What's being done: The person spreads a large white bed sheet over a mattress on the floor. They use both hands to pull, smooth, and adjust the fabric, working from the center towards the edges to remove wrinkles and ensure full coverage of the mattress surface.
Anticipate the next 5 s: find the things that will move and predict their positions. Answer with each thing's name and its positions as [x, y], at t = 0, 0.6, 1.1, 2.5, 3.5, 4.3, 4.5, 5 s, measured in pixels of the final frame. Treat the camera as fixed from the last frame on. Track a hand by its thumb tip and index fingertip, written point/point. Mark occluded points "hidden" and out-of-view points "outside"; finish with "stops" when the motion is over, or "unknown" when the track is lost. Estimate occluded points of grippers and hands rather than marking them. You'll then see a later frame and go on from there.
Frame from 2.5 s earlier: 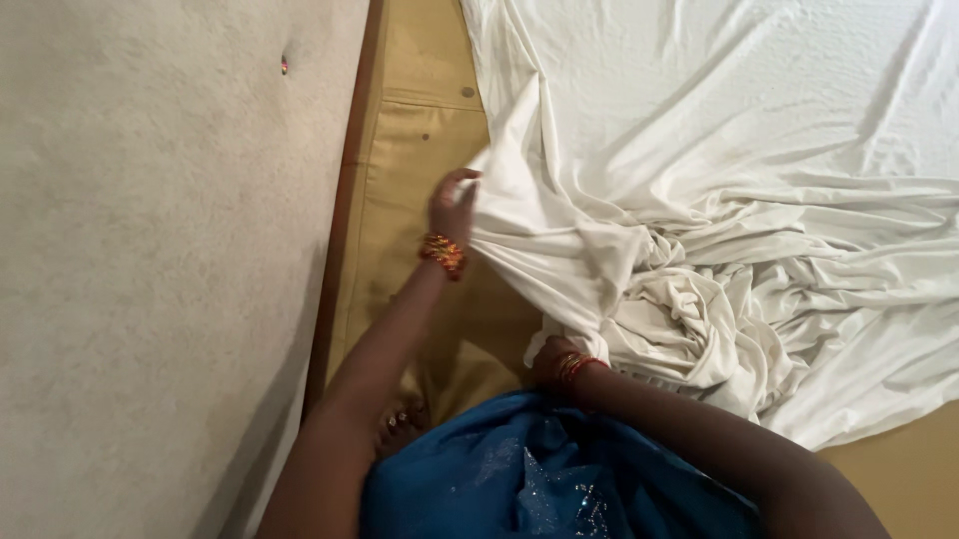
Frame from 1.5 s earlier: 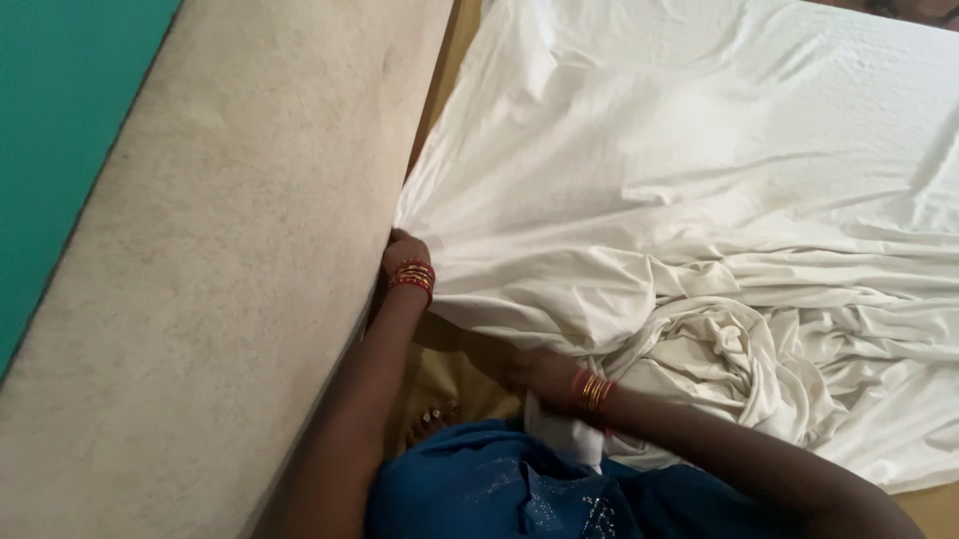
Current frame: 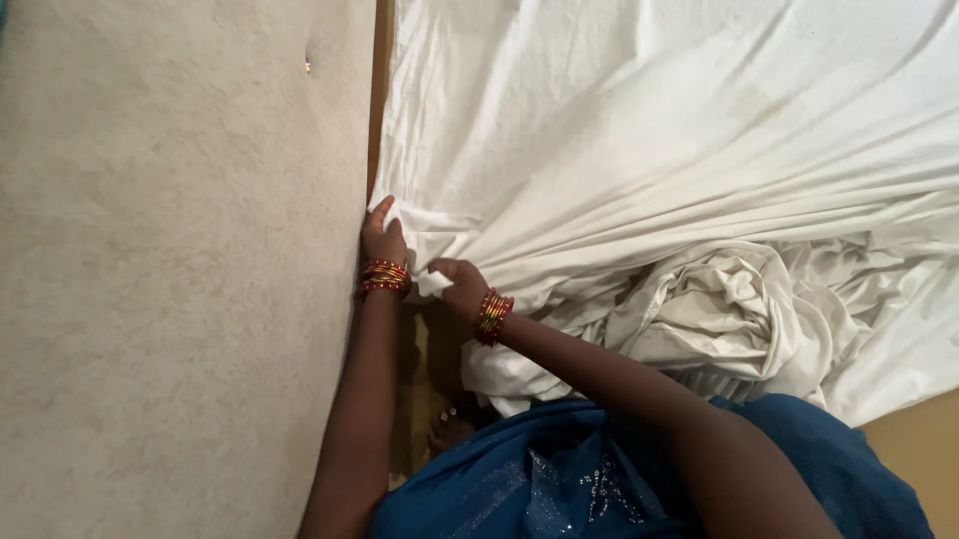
white bed sheet: [689, 157] [659, 175] [647, 178] [642, 174] [608, 114] [611, 113] [620, 110] [628, 118]
left hand: [397, 222]/[393, 198] [395, 244]/[372, 221] [434, 240]/[427, 211] [407, 262]/[400, 257] [447, 130]/[413, 102] [472, 149]/[442, 116] [417, 137]/[384, 112] [527, 152]/[521, 121]
right hand: [427, 291]/[426, 278] [472, 287]/[452, 269] [555, 240]/[547, 235] [552, 208]/[548, 186] [546, 216]/[564, 167] stops

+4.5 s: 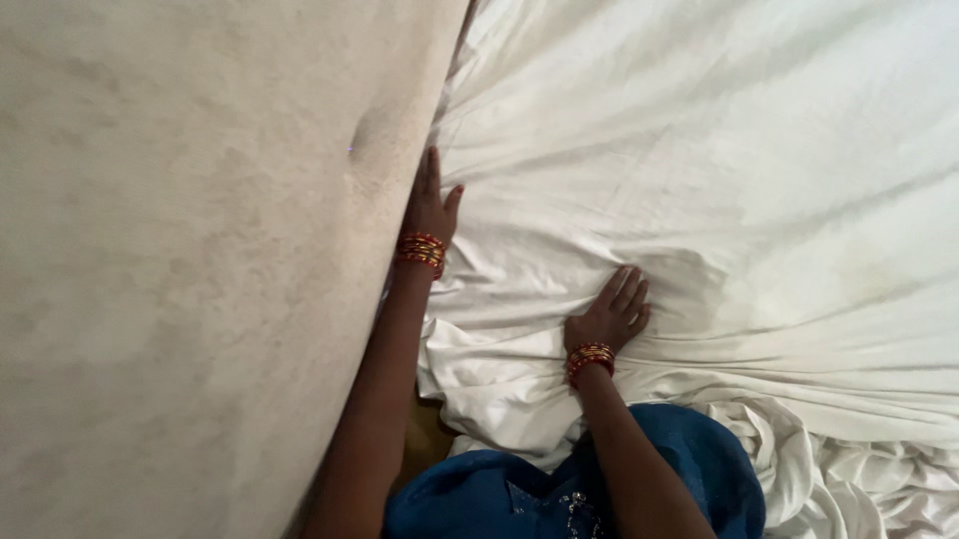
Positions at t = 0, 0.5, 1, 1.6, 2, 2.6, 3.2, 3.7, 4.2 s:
white bed sheet: [719, 240] [724, 246] [754, 170] [783, 131] [751, 66] [737, 30] outside outside outside
left hand: [463, 185]/[431, 145] [587, 238]/[591, 198] [485, 101]/[463, 61] [482, 103]/[461, 61] [471, 94]/[451, 51] [475, 101]/[456, 63] outside outside outside
right hand: [587, 313]/[627, 267] [584, 315]/[628, 267] [584, 322]/[627, 272] [625, 275]/[649, 224] [654, 155]/[711, 125] [645, 144]/[712, 116] [651, 143]/[711, 109] [652, 149]/[711, 112] [653, 155]/[709, 118]

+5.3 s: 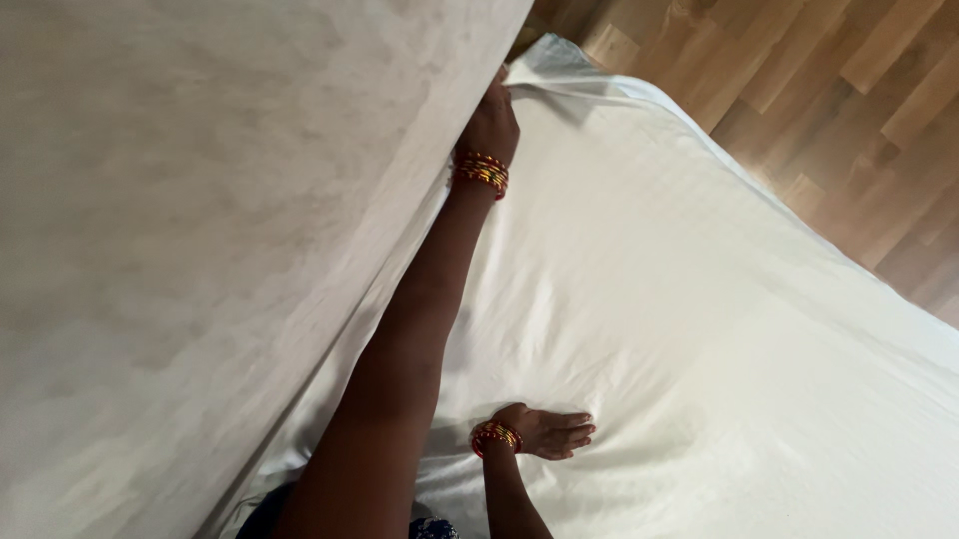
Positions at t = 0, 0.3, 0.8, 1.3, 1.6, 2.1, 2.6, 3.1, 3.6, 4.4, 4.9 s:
white bed sheet: [652, 329] [648, 332] [657, 348] [658, 359] [660, 353] [667, 357] [669, 358] [675, 355] [673, 360] [662, 366] [634, 414]
left hand: [507, 88]/[501, 69] [505, 83]/[495, 61] [533, 117]/[516, 55] [626, 86]/[604, 83] [599, 42]/[587, 41] [559, 58]/[553, 27] [561, 120]/[533, 52] [581, 112]/[554, 52] [693, 113]/[628, 140] [470, 221]/[434, 173] [384, 321]/[352, 285]

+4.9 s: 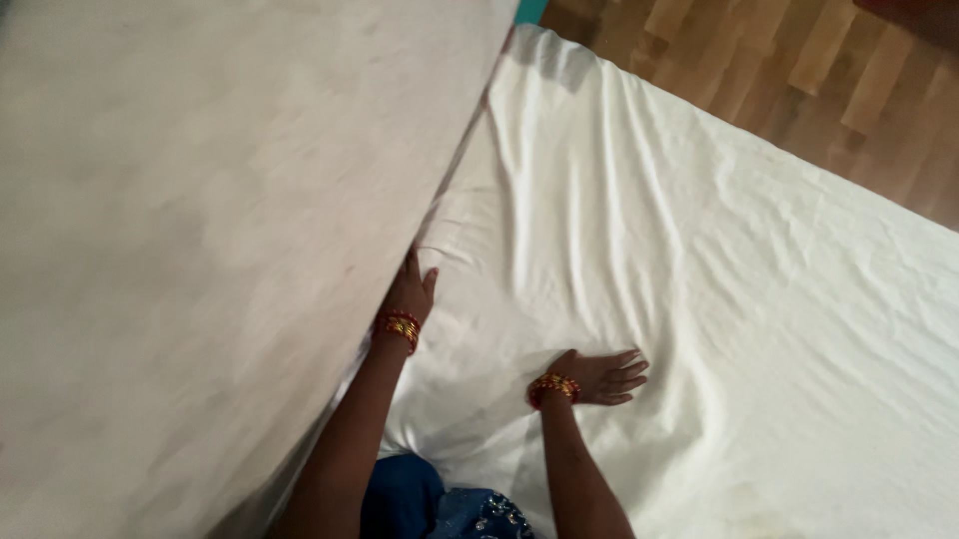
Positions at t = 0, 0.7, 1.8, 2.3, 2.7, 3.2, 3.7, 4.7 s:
white bed sheet: [674, 314] [654, 320] [653, 349] [676, 413] [673, 446] [628, 487] outside outside
left hand: [435, 268]/[407, 237] [391, 307]/[393, 320] [395, 355]/[369, 329] [395, 352]/[371, 325] [393, 353]/[367, 324] [390, 361]/[361, 330] [391, 361]/[360, 330] [365, 498]/[347, 461]
right hand: [578, 349]/[640, 354] [586, 360]/[638, 354] [581, 360]/[638, 360] [567, 460]/[629, 438] [570, 478]/[617, 452] [566, 482]/[621, 450] [546, 537]/[555, 497] outside

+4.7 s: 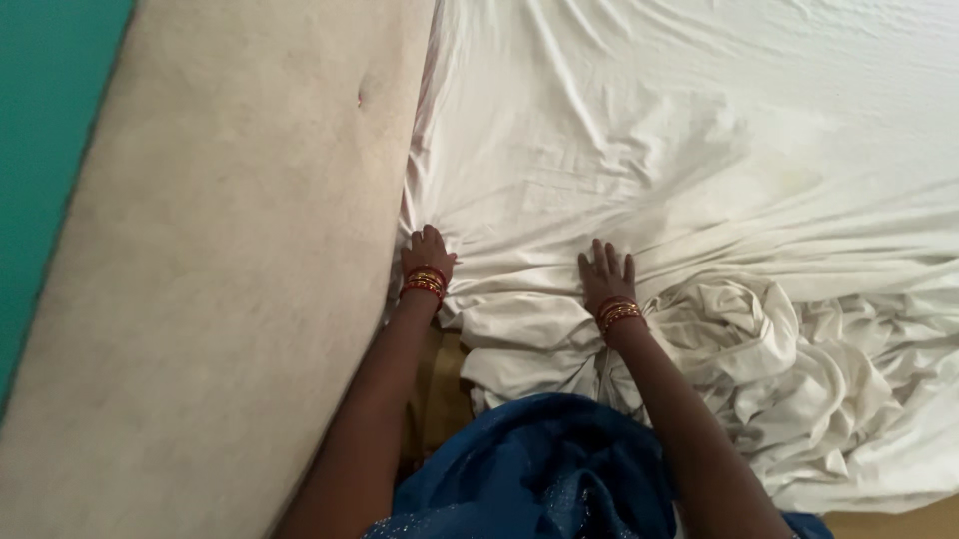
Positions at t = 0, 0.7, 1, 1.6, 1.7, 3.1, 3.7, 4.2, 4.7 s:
white bed sheet: [689, 210] [699, 245] [688, 252] [674, 259] [676, 262] [672, 270] [699, 270] [712, 268] [717, 283]
left hand: [458, 256]/[433, 230] [458, 262]/[440, 262] [528, 301]/[514, 292] [447, 282]/[401, 265] [450, 287]/[401, 264] [491, 318]/[485, 278] [532, 375]/[530, 347] [535, 370]/[532, 346] [569, 351]/[571, 303]
right hand: [590, 290]/[581, 253] [615, 337]/[612, 322] [629, 354]/[619, 337] [614, 371]/[587, 334] [609, 372]/[586, 335] [585, 367]/[575, 341] [593, 383]/[574, 348] [767, 482]/[732, 420] [737, 425]/[732, 381]

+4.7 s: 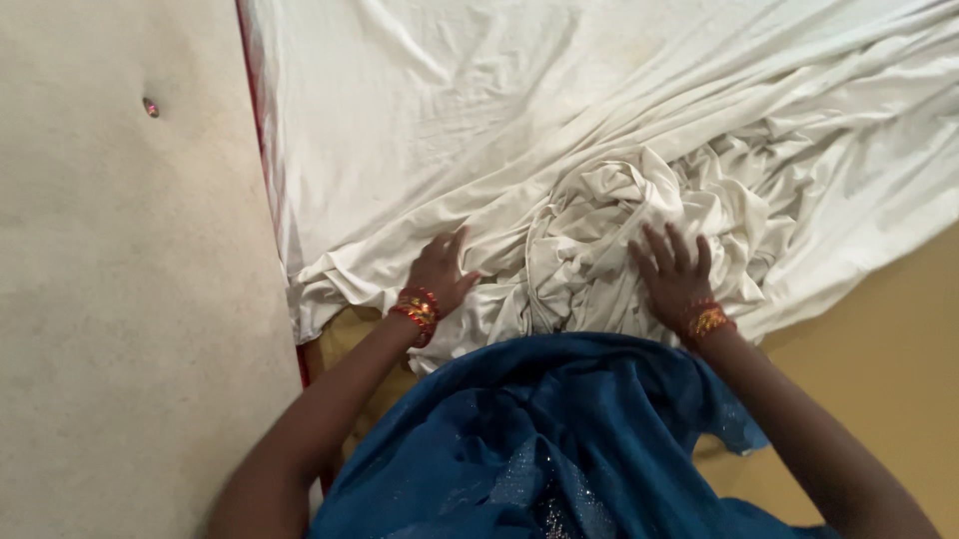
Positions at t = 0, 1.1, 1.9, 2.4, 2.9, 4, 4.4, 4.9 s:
white bed sheet: [584, 157] [576, 185] [597, 198] [604, 215] [589, 215] [588, 222] [590, 223] [595, 237]
left hand: [479, 276]/[464, 230] [570, 361]/[580, 292] [611, 387]/[620, 379] [610, 298]/[612, 286] [548, 325]/[539, 321] [550, 308]/[529, 266] [579, 324]/[559, 327] [600, 390]/[557, 394]
right hand: [651, 284]/[630, 244] [676, 294]/[676, 250] [704, 402]/[693, 384] [726, 298]/[713, 257] [600, 324]/[611, 317] [678, 299]/[680, 275] [721, 359]/[721, 347] [720, 369]/[718, 363]

